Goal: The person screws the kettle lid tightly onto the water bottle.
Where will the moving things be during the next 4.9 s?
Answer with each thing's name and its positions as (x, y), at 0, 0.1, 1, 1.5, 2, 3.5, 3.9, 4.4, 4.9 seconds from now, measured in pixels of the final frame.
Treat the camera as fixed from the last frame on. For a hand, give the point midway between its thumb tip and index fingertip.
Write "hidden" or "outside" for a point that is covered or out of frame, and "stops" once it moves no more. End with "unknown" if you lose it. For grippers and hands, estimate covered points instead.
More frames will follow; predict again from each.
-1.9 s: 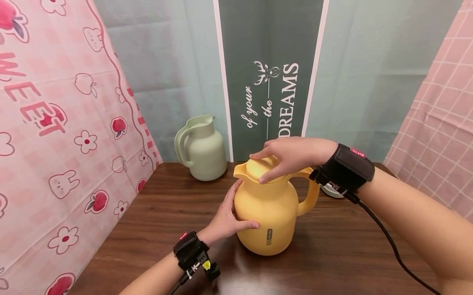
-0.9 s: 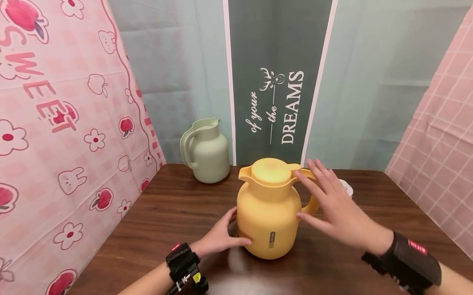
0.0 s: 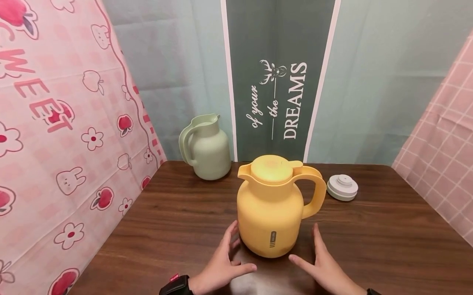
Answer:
yellow thermos jug with lid: (270, 211) (270, 211) (270, 212) (271, 200) (270, 188) (267, 161) (267, 158) stops
left hand: (249, 242) (249, 239) (252, 229) (254, 215) (254, 202) (256, 179) (261, 182) (263, 181) (248, 180)
right hand: (311, 241) (308, 240) (294, 233) (292, 220) (292, 207) (286, 183) (280, 185) (281, 183) (274, 186)

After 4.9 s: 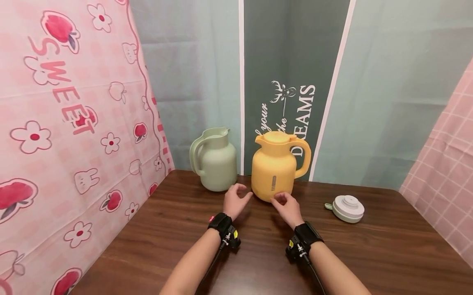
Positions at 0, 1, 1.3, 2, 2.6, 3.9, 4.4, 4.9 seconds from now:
pale green thermos jug: (217, 161) (217, 161) (217, 161) (218, 163) (219, 169) (237, 200) (246, 210) (257, 220)
left hand: (253, 192) (195, 166) (201, 166) (205, 169) (204, 174) (212, 202) (219, 210) (227, 215)
right hand: (279, 200) (248, 212) (245, 216) (251, 209) (257, 207) (269, 202) (279, 207) (284, 213)

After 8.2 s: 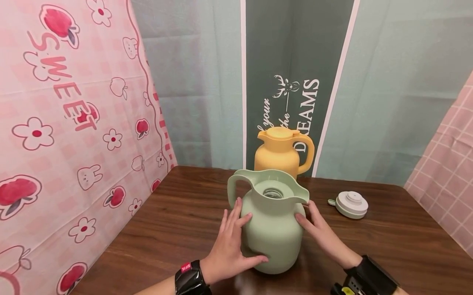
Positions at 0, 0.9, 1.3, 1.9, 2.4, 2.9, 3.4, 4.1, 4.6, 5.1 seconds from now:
left hand: (264, 241) (266, 226) (267, 223) (266, 225) (272, 237) (269, 228) (268, 224) (258, 225) (260, 227) (256, 221)
right hand: (303, 206) (301, 204) (299, 210) (302, 210) (290, 210) (289, 216) (294, 221) (305, 219) (300, 218) (300, 229)

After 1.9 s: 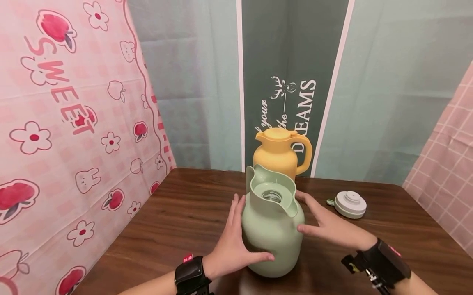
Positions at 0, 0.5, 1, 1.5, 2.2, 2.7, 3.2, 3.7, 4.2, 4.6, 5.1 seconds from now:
left hand: (264, 226) (270, 238) (266, 229) (266, 225) (256, 226) (258, 228) (253, 222) (257, 229) (264, 228) (255, 220) (255, 220)
right hand: (300, 211) (288, 211) (286, 216) (291, 221) (302, 219) (298, 219) (298, 230) (322, 198) (322, 196) (326, 208) (318, 217)

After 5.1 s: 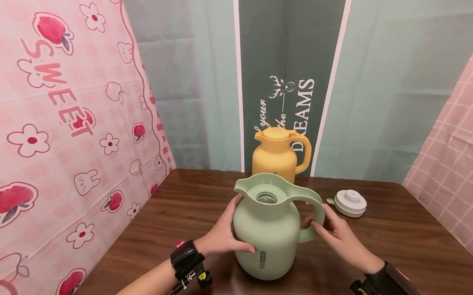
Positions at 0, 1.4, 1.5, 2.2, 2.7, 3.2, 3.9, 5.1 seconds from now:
green and white jug lid: (350, 203) (350, 203) (350, 203) (349, 201) (351, 205) (360, 193) (352, 171) (276, 171)
right hand: (317, 217) (351, 194) (354, 196) (361, 203) (365, 207) (374, 190) (366, 168) (279, 170)

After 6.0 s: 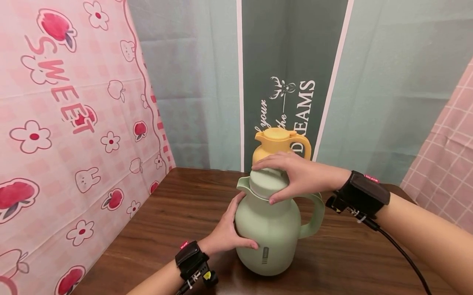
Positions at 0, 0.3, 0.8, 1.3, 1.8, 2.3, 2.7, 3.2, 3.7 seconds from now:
right hand: (266, 189) (266, 190) (268, 187) (269, 185) (267, 178) (267, 182) (267, 179) (267, 183) (264, 183)

